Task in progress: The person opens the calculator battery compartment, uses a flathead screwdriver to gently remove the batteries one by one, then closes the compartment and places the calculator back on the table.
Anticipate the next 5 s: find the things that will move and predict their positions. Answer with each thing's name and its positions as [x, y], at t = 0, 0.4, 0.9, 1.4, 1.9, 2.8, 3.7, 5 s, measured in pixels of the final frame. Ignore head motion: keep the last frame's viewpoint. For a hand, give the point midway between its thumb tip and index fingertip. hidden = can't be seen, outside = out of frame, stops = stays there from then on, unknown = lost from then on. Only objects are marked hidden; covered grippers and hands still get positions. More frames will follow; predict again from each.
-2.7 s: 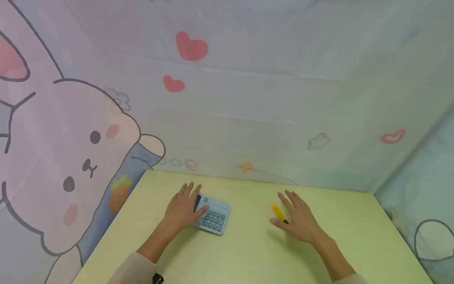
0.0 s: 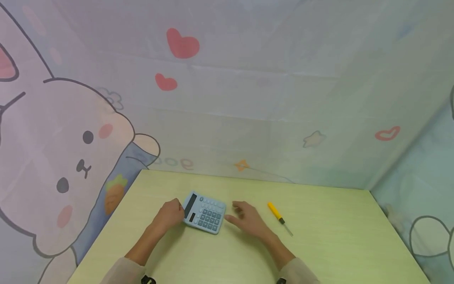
light blue calculator: [204, 213] [204, 213] [204, 213] [204, 212] [208, 209] [216, 201] [225, 199] [232, 193]
left hand: [182, 206] [183, 205] [183, 205] [184, 206] [188, 202] [198, 193] [210, 192] [219, 192]
right hand: [228, 205] [224, 203] [221, 204] [221, 205] [226, 200] [236, 193] [241, 190] [247, 185]

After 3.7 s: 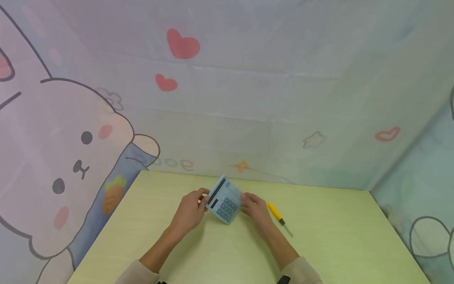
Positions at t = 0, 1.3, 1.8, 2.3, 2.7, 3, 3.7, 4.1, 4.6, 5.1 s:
light blue calculator: [225, 200] [232, 194] [234, 194] [235, 195] [236, 195] [236, 195] [236, 198] [234, 199] [234, 202] [234, 204]
left hand: [210, 193] [219, 192] [221, 195] [223, 195] [221, 194] [221, 194] [220, 195] [218, 197] [219, 199] [220, 201]
right hand: [241, 191] [247, 185] [249, 186] [251, 187] [252, 187] [250, 186] [248, 187] [247, 190] [248, 193] [249, 197]

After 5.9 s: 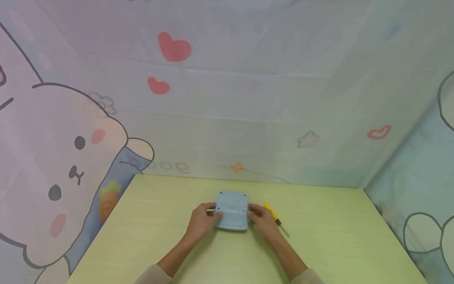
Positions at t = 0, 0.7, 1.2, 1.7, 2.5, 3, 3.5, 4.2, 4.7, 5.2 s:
left hand: [218, 205] [218, 207] [218, 207] [218, 208] [219, 208] [221, 210] [225, 206] [230, 207] stops
right hand: [245, 204] [244, 207] [244, 207] [245, 208] [245, 207] [245, 208] [245, 205] [234, 207] [230, 209] [230, 209]

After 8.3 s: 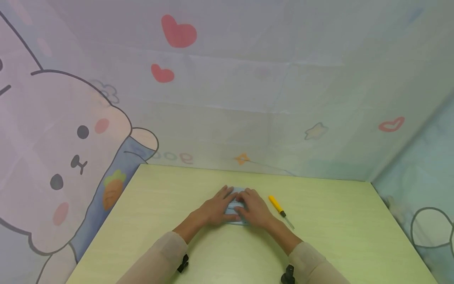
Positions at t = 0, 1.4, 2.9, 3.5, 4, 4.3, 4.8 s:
light blue battery cover: [236, 205] [235, 205] [250, 201] [256, 199] [258, 200] stops
right hand: [234, 201] [234, 202] [248, 198] [252, 196] [256, 197] stops

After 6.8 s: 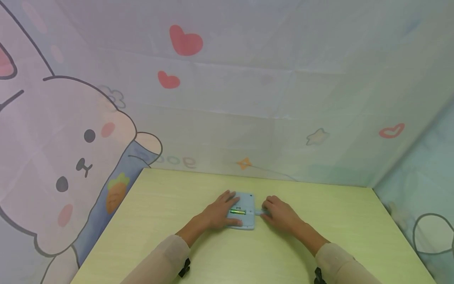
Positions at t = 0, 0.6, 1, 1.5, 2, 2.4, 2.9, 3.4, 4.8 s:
right hand: [259, 208] [259, 208] [261, 207] [264, 205] [269, 203] [270, 204] [271, 206] [272, 205] [275, 199]

